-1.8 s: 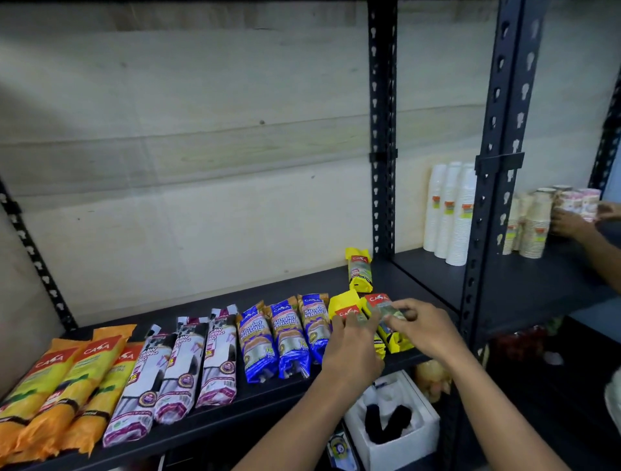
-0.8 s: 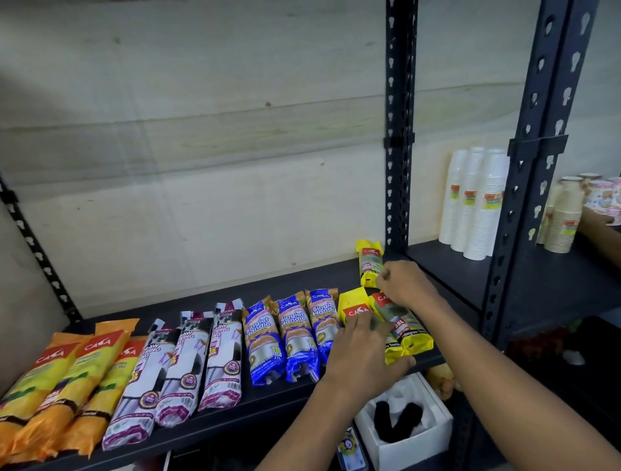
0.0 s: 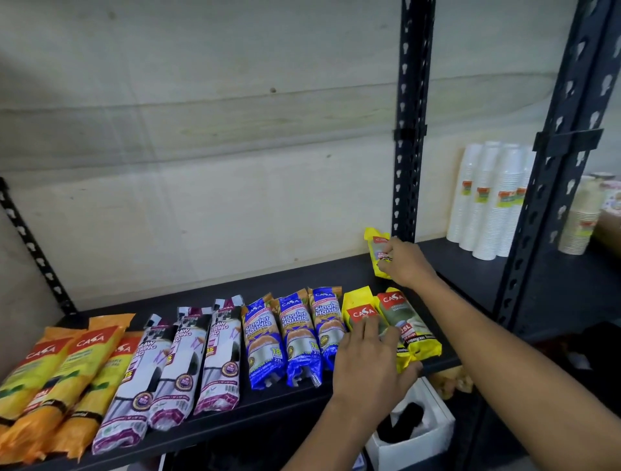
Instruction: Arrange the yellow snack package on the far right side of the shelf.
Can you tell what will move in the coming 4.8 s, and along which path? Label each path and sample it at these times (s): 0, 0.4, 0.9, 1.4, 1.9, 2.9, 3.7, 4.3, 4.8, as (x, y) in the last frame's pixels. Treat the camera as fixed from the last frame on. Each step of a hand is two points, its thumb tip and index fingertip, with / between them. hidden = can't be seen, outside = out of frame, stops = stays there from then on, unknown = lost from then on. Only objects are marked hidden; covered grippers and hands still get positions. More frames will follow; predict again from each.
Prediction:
yellow and green package: (379, 252) (439, 286) (441, 319) (436, 311) (422, 319) (418, 314) (426, 319) stops
yellow and green package: (408, 324) (408, 324) (408, 324) (408, 324) (397, 322) (395, 322) (399, 331) stops
left hand: (419, 362)/(395, 330) (411, 371)/(395, 325) (409, 370)/(395, 322) (405, 369)/(386, 311) (400, 367)/(400, 311) (398, 360)/(399, 308) (338, 362)/(328, 327) (314, 388)/(297, 325) (305, 389)/(299, 324)
right hand: (381, 263)/(386, 253) (446, 307)/(446, 290) (444, 350)/(439, 317) (421, 387)/(409, 293) (411, 370)/(396, 298) (405, 363)/(392, 295) (365, 348)/(356, 299) (314, 389)/(302, 316) (314, 383)/(309, 317)

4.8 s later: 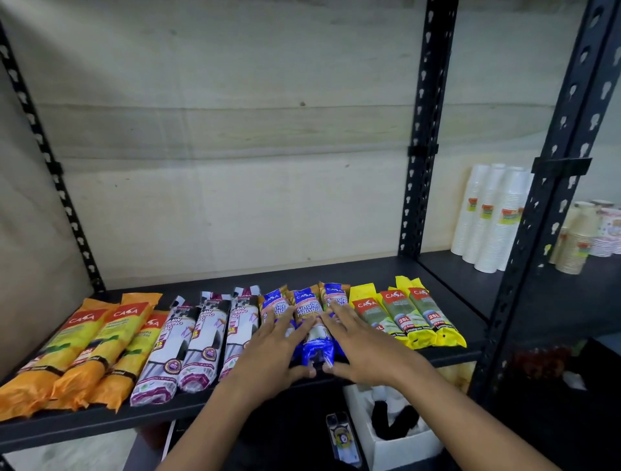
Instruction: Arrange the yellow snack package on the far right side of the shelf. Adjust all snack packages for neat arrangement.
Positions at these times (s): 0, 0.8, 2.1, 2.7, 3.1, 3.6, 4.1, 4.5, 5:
left hand: (316, 369)/(313, 311) (325, 371)/(320, 321) (287, 365)/(300, 316) (301, 366)/(301, 318) (302, 366)/(305, 319) (302, 367)/(307, 320) (304, 368)/(308, 318) (273, 378)/(272, 317) (203, 409)/(196, 330)
right hand: (324, 364)/(322, 306) (333, 389)/(321, 304) (305, 368)/(308, 310) (307, 373)/(309, 317) (307, 374)/(309, 313) (306, 374)/(306, 314) (305, 377)/(307, 311) (270, 366)/(273, 308) (209, 390)/(203, 321)

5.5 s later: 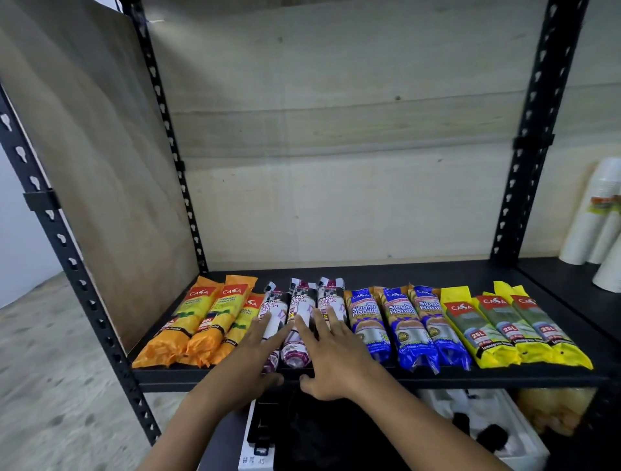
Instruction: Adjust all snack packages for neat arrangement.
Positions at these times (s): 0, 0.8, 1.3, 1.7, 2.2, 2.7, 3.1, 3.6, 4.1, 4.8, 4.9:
left hand: (285, 377)/(292, 318) (304, 373)/(307, 321) (310, 379)/(306, 319) (312, 374)/(306, 319) (316, 373)/(307, 318) (313, 371)/(307, 320) (311, 369)/(307, 319) (307, 369)/(307, 323) (309, 375)/(306, 321) (195, 355)/(196, 310) (185, 360)/(188, 313)
right hand: (301, 376)/(297, 311) (328, 374)/(324, 313) (325, 374)/(325, 313) (314, 379)/(329, 310) (312, 377)/(328, 308) (310, 376)/(328, 307) (308, 374)/(328, 309) (305, 375)/(323, 309) (307, 380)/(323, 311) (212, 351)/(226, 299) (200, 353)/(216, 299)

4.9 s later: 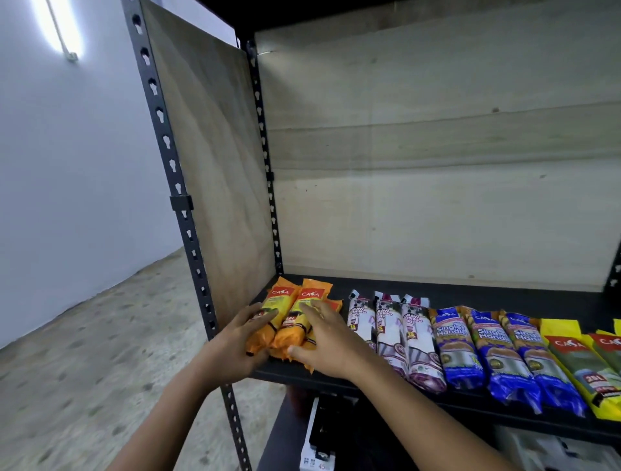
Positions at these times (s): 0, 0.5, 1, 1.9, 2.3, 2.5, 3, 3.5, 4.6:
orange and yellow package: (273, 312) (273, 309) (312, 311) (383, 313) (383, 319) (384, 314) (383, 319) stops
orange and yellow package: (301, 314) (302, 312) (351, 308) (417, 322) (419, 325) (423, 316) (420, 327) stops
left hand: (273, 352)/(277, 309) (267, 345)/(276, 308) (298, 345)/(311, 310) (386, 346)/(392, 312) (387, 353)/(388, 309) (324, 330)/(330, 305) (297, 362)/(290, 316) (292, 362)/(298, 327) (295, 321)/(304, 305)
right hand: (287, 346)/(301, 299) (283, 343)/(291, 308) (342, 335)/(344, 299) (411, 356)/(413, 316) (397, 369)/(407, 302) (359, 350)/(365, 289) (310, 360)/(307, 311) (317, 364)/(317, 324) (284, 369)/(291, 325)

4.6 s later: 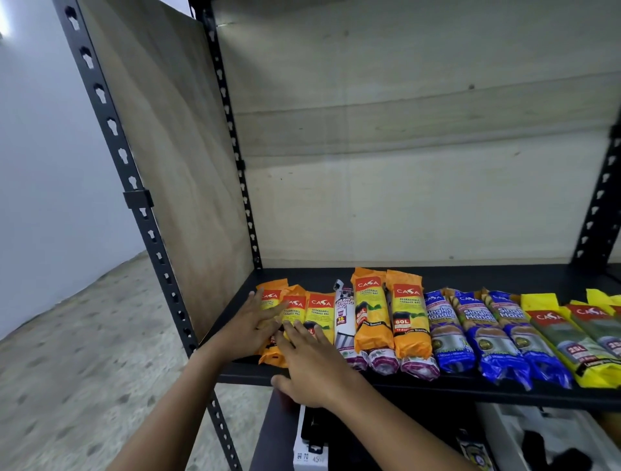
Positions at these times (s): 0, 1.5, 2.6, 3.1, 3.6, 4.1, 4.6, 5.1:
orange and yellow package: (372, 309) (372, 309) (372, 309) (372, 309) (372, 309) (371, 307) (370, 306) (352, 297)
orange and yellow package: (409, 315) (409, 315) (409, 315) (409, 315) (409, 315) (410, 305) (405, 311) (397, 308)
left hand: (280, 319)/(288, 301) (262, 373)/(275, 324) (279, 377)/(283, 327) (279, 367)/(282, 329) (286, 357)/(282, 313) (369, 320)/(366, 301) (388, 360)/(388, 304) (356, 333)/(364, 297)
right hand: (273, 373)/(276, 324) (296, 355)/(290, 319) (298, 357)/(296, 321) (296, 359)/(296, 320) (286, 353)/(291, 308) (384, 304)/(386, 278) (395, 361)/(398, 312) (389, 335)/(389, 305)

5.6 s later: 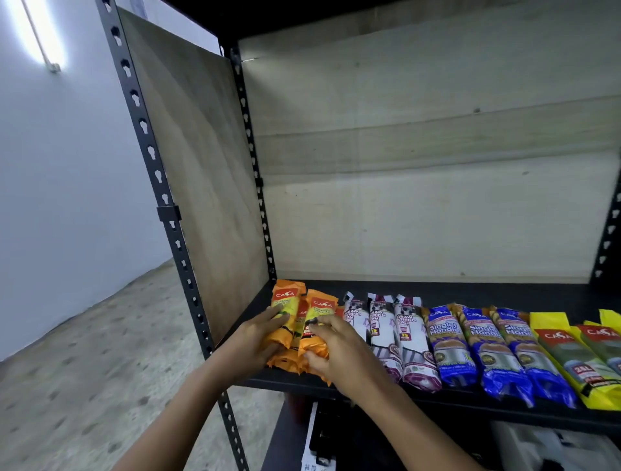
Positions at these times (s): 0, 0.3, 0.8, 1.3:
left hand: (282, 346)/(289, 311) (280, 357)/(289, 320) (295, 364)/(294, 319) (306, 354)/(300, 319)
right hand: (304, 348)/(308, 317) (294, 353)/(298, 320) (295, 358)/(303, 316) (311, 362)/(314, 308)

